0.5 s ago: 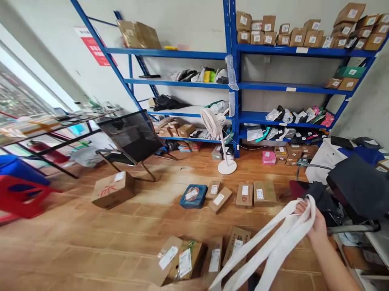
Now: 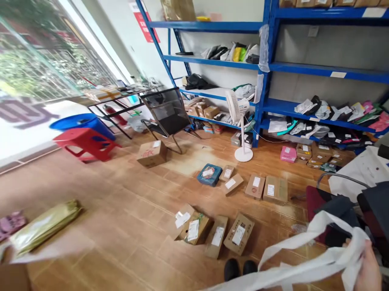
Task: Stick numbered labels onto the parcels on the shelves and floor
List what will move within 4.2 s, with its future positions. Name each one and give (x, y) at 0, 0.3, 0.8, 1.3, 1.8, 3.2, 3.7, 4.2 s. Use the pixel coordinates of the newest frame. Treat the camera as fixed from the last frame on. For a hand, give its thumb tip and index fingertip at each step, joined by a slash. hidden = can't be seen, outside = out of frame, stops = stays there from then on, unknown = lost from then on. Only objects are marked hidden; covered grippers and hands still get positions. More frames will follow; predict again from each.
long white strip of numbered labels: (316, 263) (261, 244) (236, 207) (250, 209) (257, 212) hidden hidden (244, 213)
white number label 2001: hidden hidden (237, 202) (252, 206) (258, 205) (272, 199) stops
white number label 2002: hidden hidden hidden (252, 208) (259, 209) hidden hidden (244, 205)
white number label 2003: hidden hidden hidden hidden (259, 215) hidden hidden (245, 212)
right hand: (355, 236)/(349, 241) (266, 220)/(266, 226) (240, 203)/(240, 208) (250, 206)/(251, 206) (259, 204)/(260, 205) (273, 197)/(273, 199) (263, 198)/(263, 199) (242, 210)/(241, 206)

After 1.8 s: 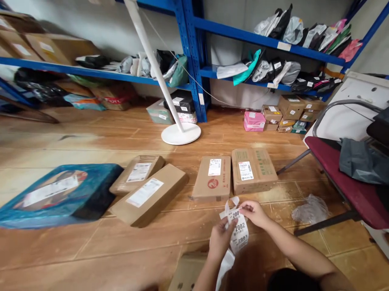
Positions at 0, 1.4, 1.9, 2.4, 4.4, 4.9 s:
long white strip of numbered labels: (236, 234) hidden hidden (183, 286) hidden hidden
white number label 2001: (234, 214) (257, 186) (256, 190) stops
white number label 2002: (239, 228) hidden hidden (174, 260) (214, 204) (212, 204)
white number label 2003: (242, 240) hidden hidden (186, 280) hidden hidden
right hand: (237, 209)/(238, 210) (257, 184)/(258, 187) (242, 192)/(241, 194) (167, 280)/(160, 263) (215, 202)/(215, 203) (204, 209)/(206, 210)

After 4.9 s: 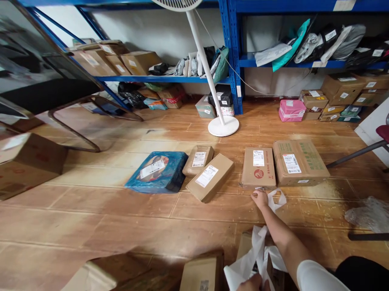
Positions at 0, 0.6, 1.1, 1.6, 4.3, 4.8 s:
long white strip of numbered labels: hidden (256, 260) (245, 256) (243, 264) hidden hidden
white number label 2003: hidden hidden (231, 235) (223, 238) (215, 204) (214, 203)
right hand: (252, 194)/(254, 194) (244, 225)/(235, 229) (230, 244)/(237, 230) (222, 243)/(227, 229) (212, 204)/(217, 205) (207, 216)/(209, 207)

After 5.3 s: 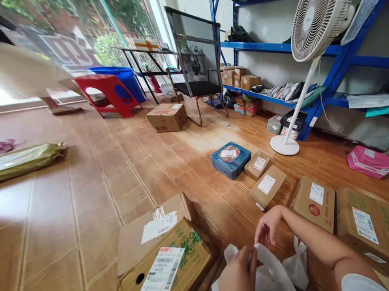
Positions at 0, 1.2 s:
right hand: (274, 247)/(257, 250) (238, 227)/(238, 224)

